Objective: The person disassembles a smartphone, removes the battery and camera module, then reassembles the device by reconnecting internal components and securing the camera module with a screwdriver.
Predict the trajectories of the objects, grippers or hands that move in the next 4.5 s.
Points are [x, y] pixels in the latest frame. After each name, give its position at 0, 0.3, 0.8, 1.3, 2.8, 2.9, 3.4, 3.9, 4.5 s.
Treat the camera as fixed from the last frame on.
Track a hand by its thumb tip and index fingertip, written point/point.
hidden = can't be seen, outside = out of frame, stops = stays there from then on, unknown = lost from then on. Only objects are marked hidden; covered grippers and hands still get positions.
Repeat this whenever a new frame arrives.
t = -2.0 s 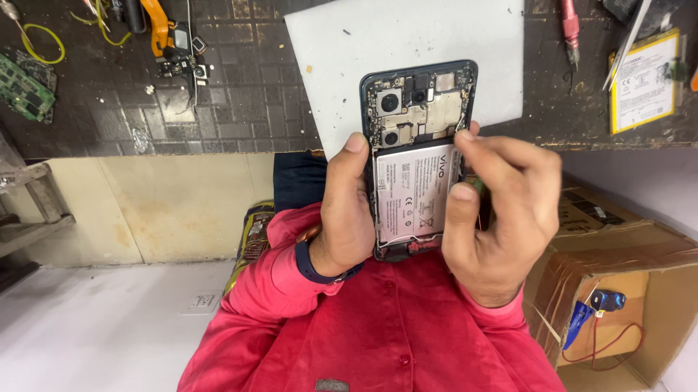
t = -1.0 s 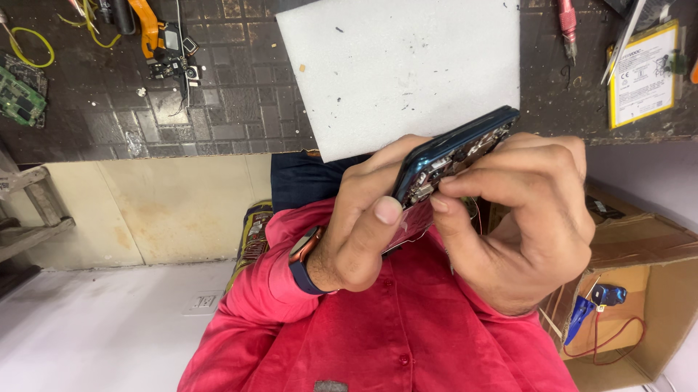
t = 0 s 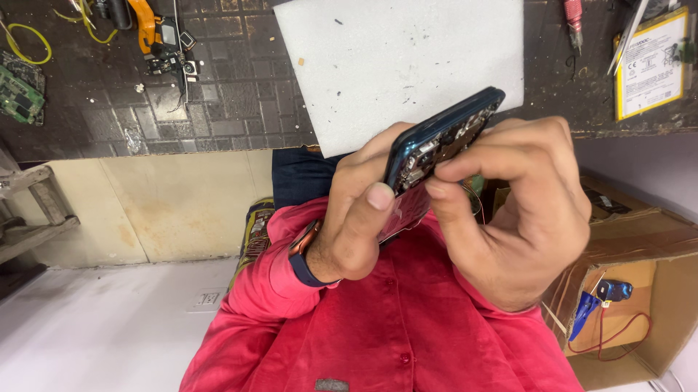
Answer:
opened blue smartphone: [423, 176] [424, 172] [422, 170] [423, 170] [420, 162] [421, 165] [412, 162] [412, 159] [361, 90]
left hand: [379, 190]/[435, 168] [378, 188]/[434, 160] [376, 184]/[432, 162] [375, 184]/[436, 155] [359, 156]/[420, 140] [360, 152]/[420, 142] [356, 152]/[415, 138] [345, 139]/[427, 121] [350, 56]/[396, 27]
right hand: [429, 165]/[455, 165] [440, 163]/[453, 143] [448, 179]/[446, 145] [460, 165]/[447, 149] [469, 176]/[451, 131] [488, 171]/[473, 124] [449, 176]/[423, 124] [457, 184]/[502, 126] [491, 119]/[522, 86]

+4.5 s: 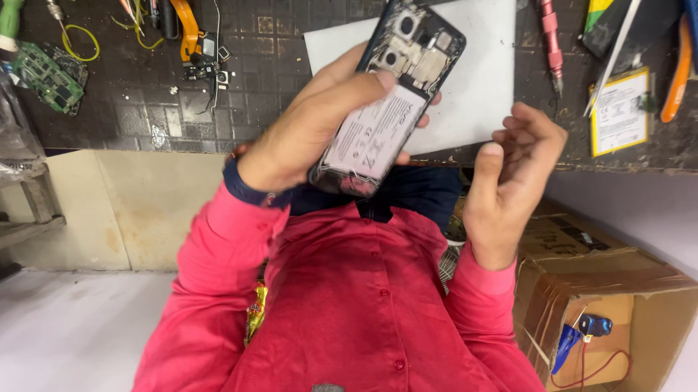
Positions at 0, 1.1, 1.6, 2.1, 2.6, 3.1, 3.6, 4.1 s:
opened blue smartphone: [386, 100] [395, 69] stops
black camera cover plate with film flap: hidden outside outside outside outside [460, 44] [431, 110] [429, 132]
left hand: [379, 72]/[416, 55] [404, 116]/[431, 20] [402, 115]/[423, 53] [395, 116]/[419, 77] [406, 112]/[418, 85] [424, 98]/[408, 26] [397, 121]/[451, 87] [409, 137]/[452, 91]
right hand: [488, 142]/[515, 116] [465, 130]/[485, 100] [482, 66]/[501, 28] outside outside [543, 47]/[525, 44] [431, 149]/[453, 129] [460, 138]/[475, 125]

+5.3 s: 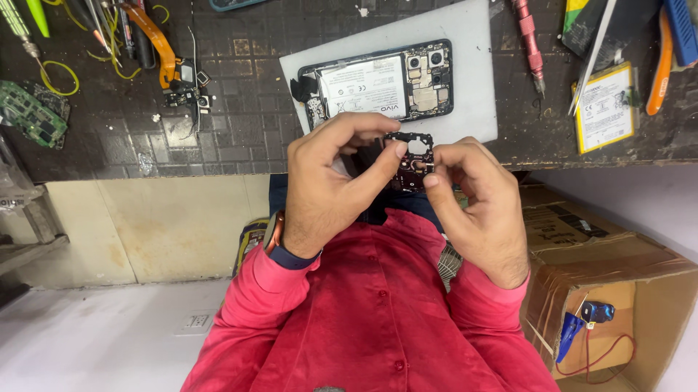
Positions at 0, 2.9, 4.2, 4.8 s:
black camera cover plate with film flap: [408, 161] [428, 78] [428, 75] [435, 81]
right hand: [429, 172]/[429, 161] [441, 92]/[453, 65] [440, 95]/[447, 43] [434, 108]/[458, 68]

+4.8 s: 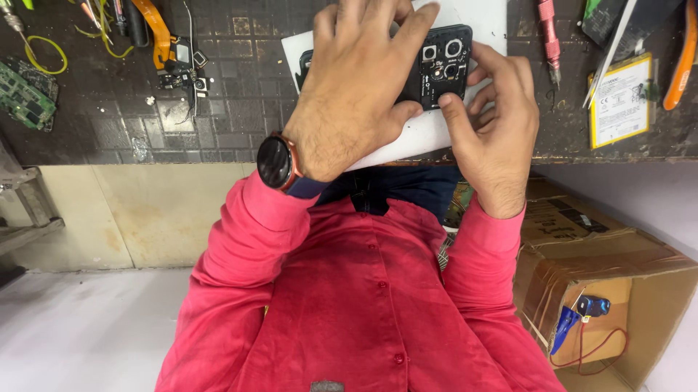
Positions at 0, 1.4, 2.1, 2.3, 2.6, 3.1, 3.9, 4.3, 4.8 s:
opened blue smartphone: [393, 72] [408, 98] [412, 99] [412, 100] [413, 101] [411, 100] [407, 89] [405, 119] [438, 156]
black camera cover plate with film flap: [445, 68] [450, 95] [463, 99] [463, 99] [464, 101] [463, 101] [453, 85] [457, 103] [462, 141]
left hand: [413, 106]/[424, 5] [444, 98]/[457, 69] [445, 98]/[459, 73] [445, 96]/[460, 71] [445, 99]/[460, 76] [444, 100]/[459, 78] [428, 58]/[446, 31] [422, 73]/[443, 49] [475, 157]/[488, 104]
right hand: [442, 97]/[470, 55] [463, 93]/[480, 74] [482, 92]/[491, 67] [486, 87]/[488, 64] [489, 88]/[488, 68] [492, 89]/[485, 71] [485, 109]/[491, 75] [483, 132]/[478, 124] [504, 163]/[501, 147]

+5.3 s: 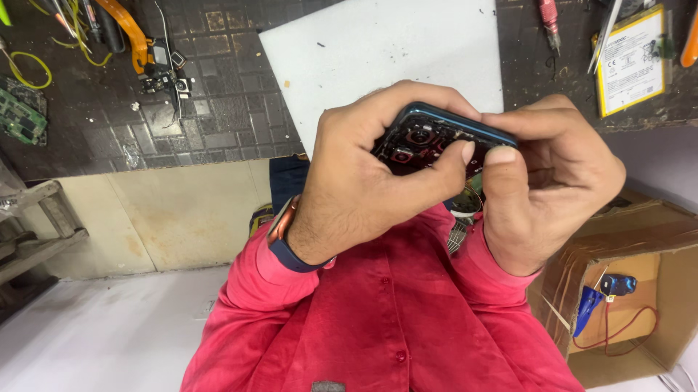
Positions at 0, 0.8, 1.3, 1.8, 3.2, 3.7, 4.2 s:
opened blue smartphone: [425, 156] [421, 161] [424, 164] [424, 164] [427, 167] [432, 170] [449, 155]
black camera cover plate with film flap: [438, 143] [434, 146] [435, 147] [444, 137] [446, 138] [452, 132] [480, 106]
left hand: [466, 153]/[470, 116] [460, 151]/[458, 119] [452, 147]/[455, 117] [436, 124]/[448, 104] [438, 126]/[449, 109] [446, 125]/[457, 101] [420, 147]/[434, 106]
right hand: [500, 140]/[497, 130] [486, 126]/[494, 128] [477, 125]/[488, 129] [481, 157]/[489, 111] [483, 157]/[484, 126] [504, 138]/[493, 135] [537, 118]/[521, 112]

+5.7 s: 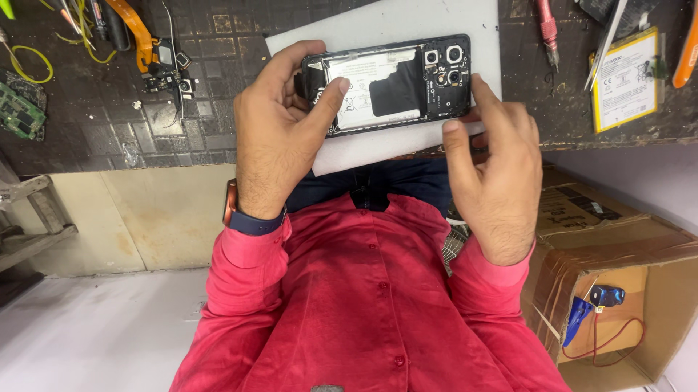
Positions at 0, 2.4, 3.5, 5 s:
pink precision screwdriver: [548, 24] hidden outside outside
left hand: [342, 81]/[322, 44] [374, 120]/[354, 39] [411, 22]/[441, 6] [413, 27]/[447, 19]

